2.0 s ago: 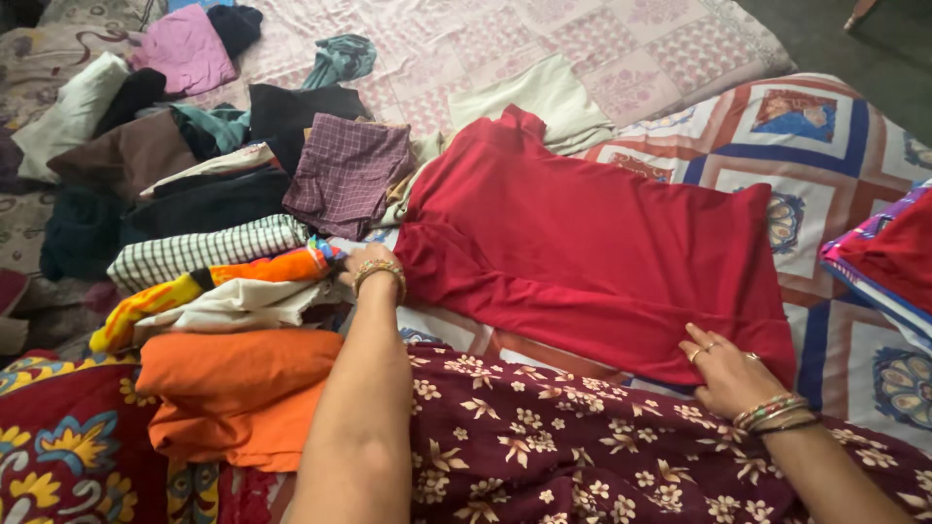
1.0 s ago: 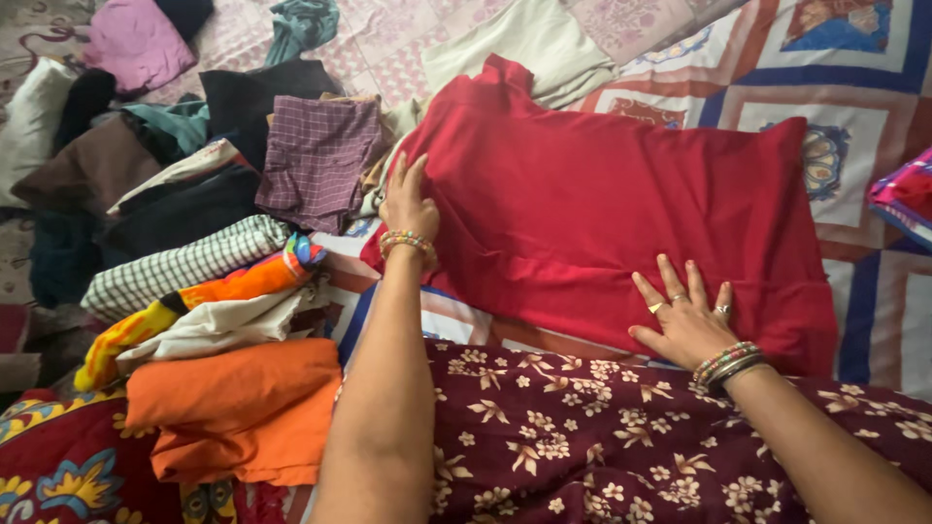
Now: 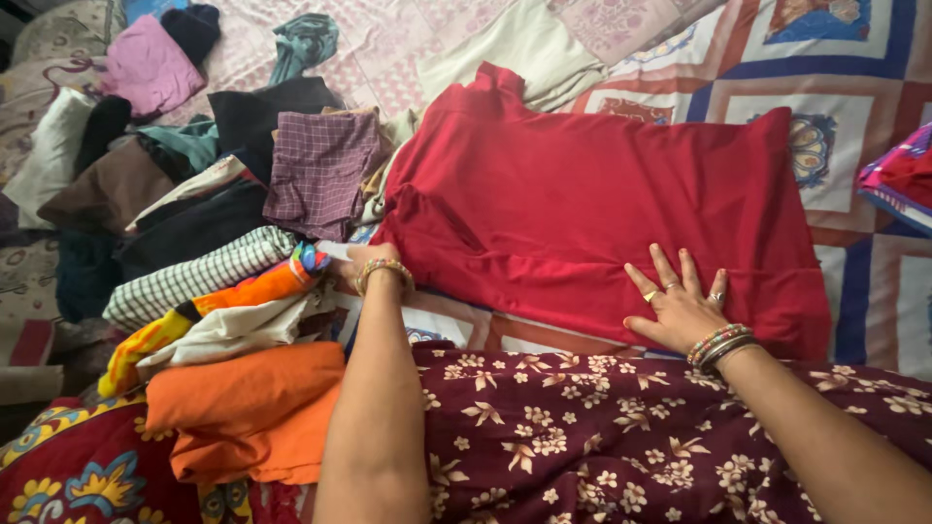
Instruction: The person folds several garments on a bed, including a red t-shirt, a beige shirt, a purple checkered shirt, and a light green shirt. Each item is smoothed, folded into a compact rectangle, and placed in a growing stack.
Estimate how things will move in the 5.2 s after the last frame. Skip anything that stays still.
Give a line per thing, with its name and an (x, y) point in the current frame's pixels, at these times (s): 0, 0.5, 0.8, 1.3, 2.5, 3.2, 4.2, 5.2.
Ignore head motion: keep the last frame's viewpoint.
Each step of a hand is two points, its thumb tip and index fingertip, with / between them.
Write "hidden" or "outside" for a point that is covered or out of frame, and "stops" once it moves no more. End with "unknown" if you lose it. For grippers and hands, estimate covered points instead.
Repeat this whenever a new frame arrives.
red t-shirt: (604, 218) (592, 213) (586, 210) (586, 215) (566, 248) (581, 271) (605, 272) (573, 262)
left hand: (384, 256)/(371, 256) (371, 257)/(353, 257) (468, 244)/(460, 221) (564, 207)/(569, 194) (788, 239)/(800, 224) (526, 123)/(521, 111) (427, 222)/(427, 216) (450, 281)/(443, 249)
right hand: (627, 326)/(630, 266) (625, 323)/(628, 261) (629, 314)/(630, 258) (670, 268)/(680, 221) (788, 217)/(780, 210) (814, 234)/(831, 224) (815, 242)/(812, 226) (810, 255)/(805, 258)

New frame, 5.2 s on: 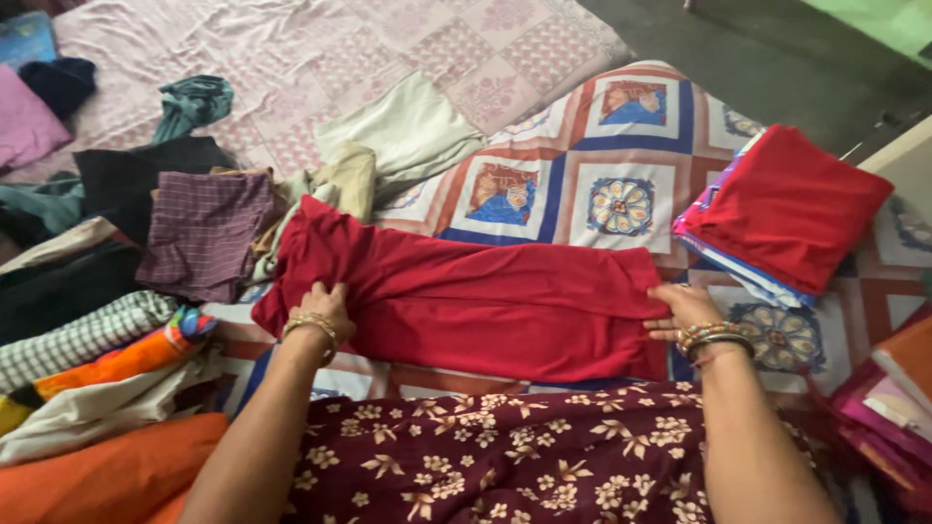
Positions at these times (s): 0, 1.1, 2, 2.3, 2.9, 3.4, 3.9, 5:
red t-shirt: (466, 303) (458, 317) (456, 310) (482, 312) (479, 311) (490, 309) (496, 308) (481, 314)
left hand: (348, 326)/(342, 293) (444, 252)/(441, 246) (442, 247)/(445, 229) (504, 281)/(491, 258) (303, 202)/(285, 215) (280, 217)/(260, 218) (298, 288)/(275, 292) (347, 268)/(320, 239)
right hand: (656, 291)/(654, 293) (615, 267)/(608, 255) (641, 257)/(648, 236) (556, 317)/(541, 288) (550, 332)/(534, 290) (550, 326)/(534, 288) (550, 325)/(535, 285) (549, 316)/(553, 311)

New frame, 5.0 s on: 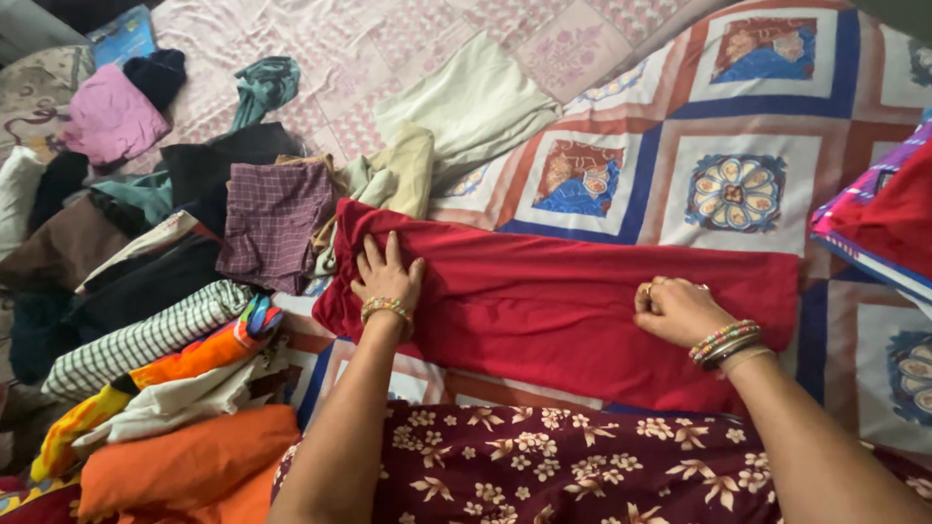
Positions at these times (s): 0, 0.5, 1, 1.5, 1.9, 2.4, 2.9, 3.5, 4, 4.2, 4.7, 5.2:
red t-shirt: (561, 313) (555, 306) (558, 308) (553, 308) (571, 313) (568, 316) (555, 305) (534, 274) (511, 296) (482, 288) (465, 282) (456, 280)
left hand: (418, 261)/(390, 232) (508, 296)/(517, 279) (511, 315)/(511, 302) (453, 250)/(429, 217) (357, 199)/(346, 213) (340, 203)/(333, 211) (545, 295)/(528, 253) (555, 353)/(555, 321) (570, 349)/(570, 326) (552, 280)/(552, 268) (556, 261)/(552, 255) (501, 288)/(476, 247)
right hand: (642, 317)/(648, 311) (621, 304)/(618, 297) (628, 325)/(636, 323) (621, 325)/(610, 272) (627, 333)/(616, 276) (625, 334)/(614, 276) (626, 320)/(621, 261) (779, 282)/(850, 266) (745, 281)/(762, 271) (620, 276)/(638, 264) (528, 320)/(523, 290) (538, 363)/(540, 309)

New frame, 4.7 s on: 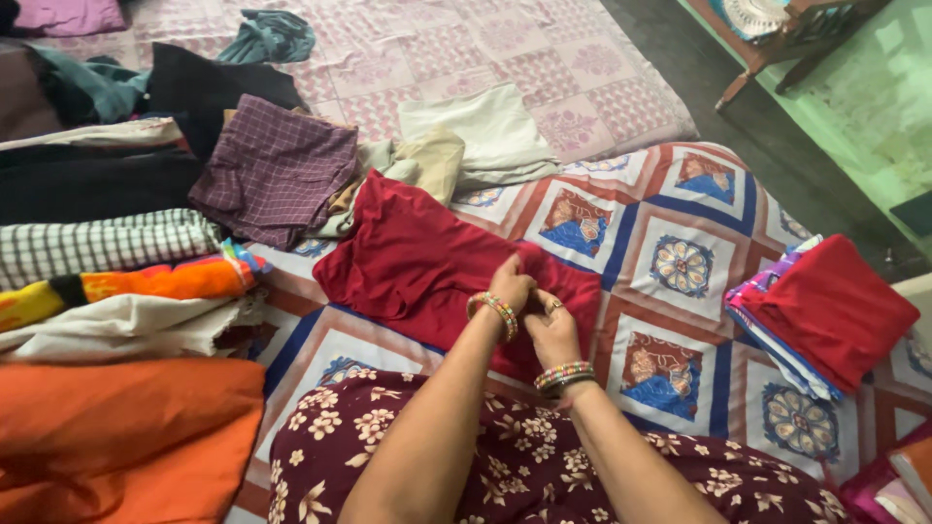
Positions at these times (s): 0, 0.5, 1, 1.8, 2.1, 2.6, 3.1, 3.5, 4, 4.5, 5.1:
red t-shirt: (454, 274) (452, 268) (457, 278) (462, 274) (574, 331) (525, 328) (517, 328) (519, 320) (523, 308) (521, 301) (521, 299)
left hand: (535, 280)/(526, 275) (491, 287)/(475, 246) (493, 262)/(488, 239) (570, 347)/(553, 319) (673, 438)/(672, 396) (541, 320)/(541, 315) (478, 285)/(472, 275) (517, 322)/(480, 283) (548, 351)/(530, 309) (533, 356)/(522, 311) (524, 359)/(504, 307)
right hand: (527, 317)/(527, 290) (518, 358)/(529, 312) (563, 326)/(579, 305) (579, 304)/(587, 310) (698, 377)/(705, 383) (567, 282)/(567, 282) (511, 306)/(520, 271) (542, 329)/(552, 293) (553, 395)/(554, 346) (546, 419)/(542, 366) (545, 405)/(546, 365)

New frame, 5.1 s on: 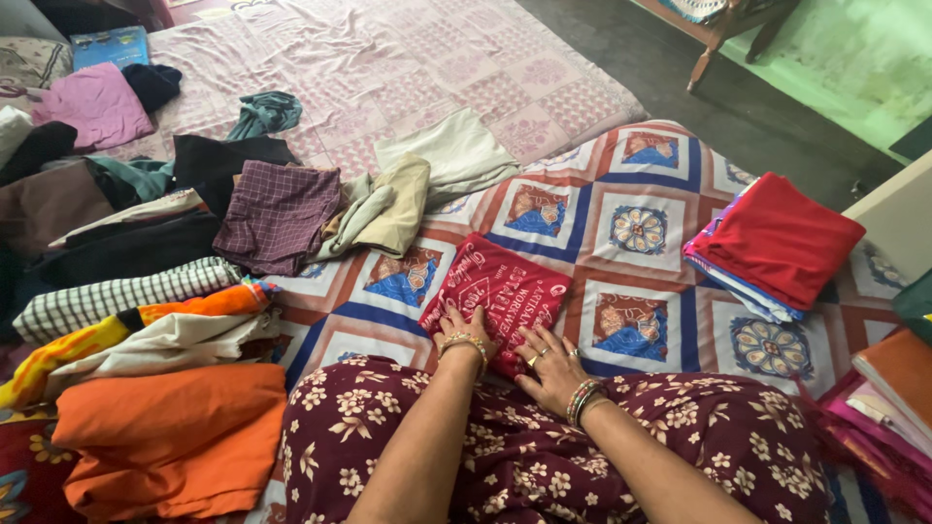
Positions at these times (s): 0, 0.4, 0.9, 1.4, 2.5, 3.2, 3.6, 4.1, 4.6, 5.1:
red t-shirt: (498, 298) (504, 307) (505, 320) (663, 261) (756, 243) stops
beige folded garment: (398, 204) (398, 204) (398, 204) (398, 204) (398, 204) (410, 224) (406, 216) (473, 279) (499, 283) (499, 283)
left hand: (498, 346)/(476, 305) (474, 299)/(452, 286) (477, 300)/(462, 310) (628, 229)/(627, 221) (636, 274)/(621, 253) (410, 254)/(391, 253) (400, 249)/(397, 233) (535, 333)/(528, 323) (554, 347)/(550, 330) (583, 366)/(576, 340)
right hand: (518, 379)/(517, 347) (539, 352)/(549, 333) (540, 326)/(537, 322) (709, 258)/(715, 236) (638, 266)/(644, 241) (480, 322)/(472, 312) (524, 333)/(514, 323) (547, 344)/(542, 323) (552, 366)/(537, 345) (586, 387)/(568, 362)

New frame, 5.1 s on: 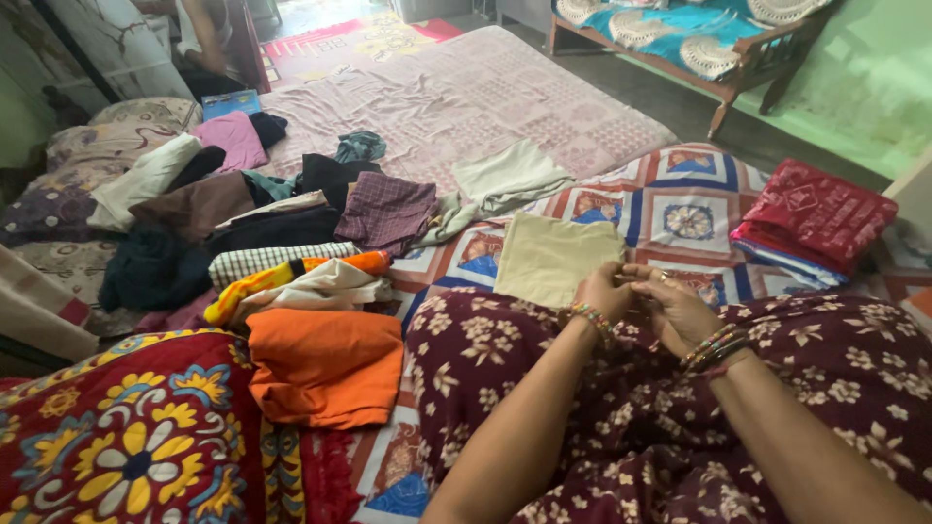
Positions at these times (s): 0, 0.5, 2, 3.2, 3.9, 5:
clothes bundle with purple checkered shirt: (386, 213) (386, 213) (386, 213) (386, 213) (402, 220) (423, 265)
left hand: (634, 285)/(626, 272) (623, 275)/(613, 238) (529, 248)/(526, 239) (558, 284)/(541, 277) (448, 242)/(440, 240) (434, 313)/(431, 318)
right hand: (639, 282)/(624, 271) (610, 249)/(574, 264) (595, 264)/(586, 266) (560, 323)/(562, 273) (553, 324)/(546, 285) (547, 317)/(539, 288)

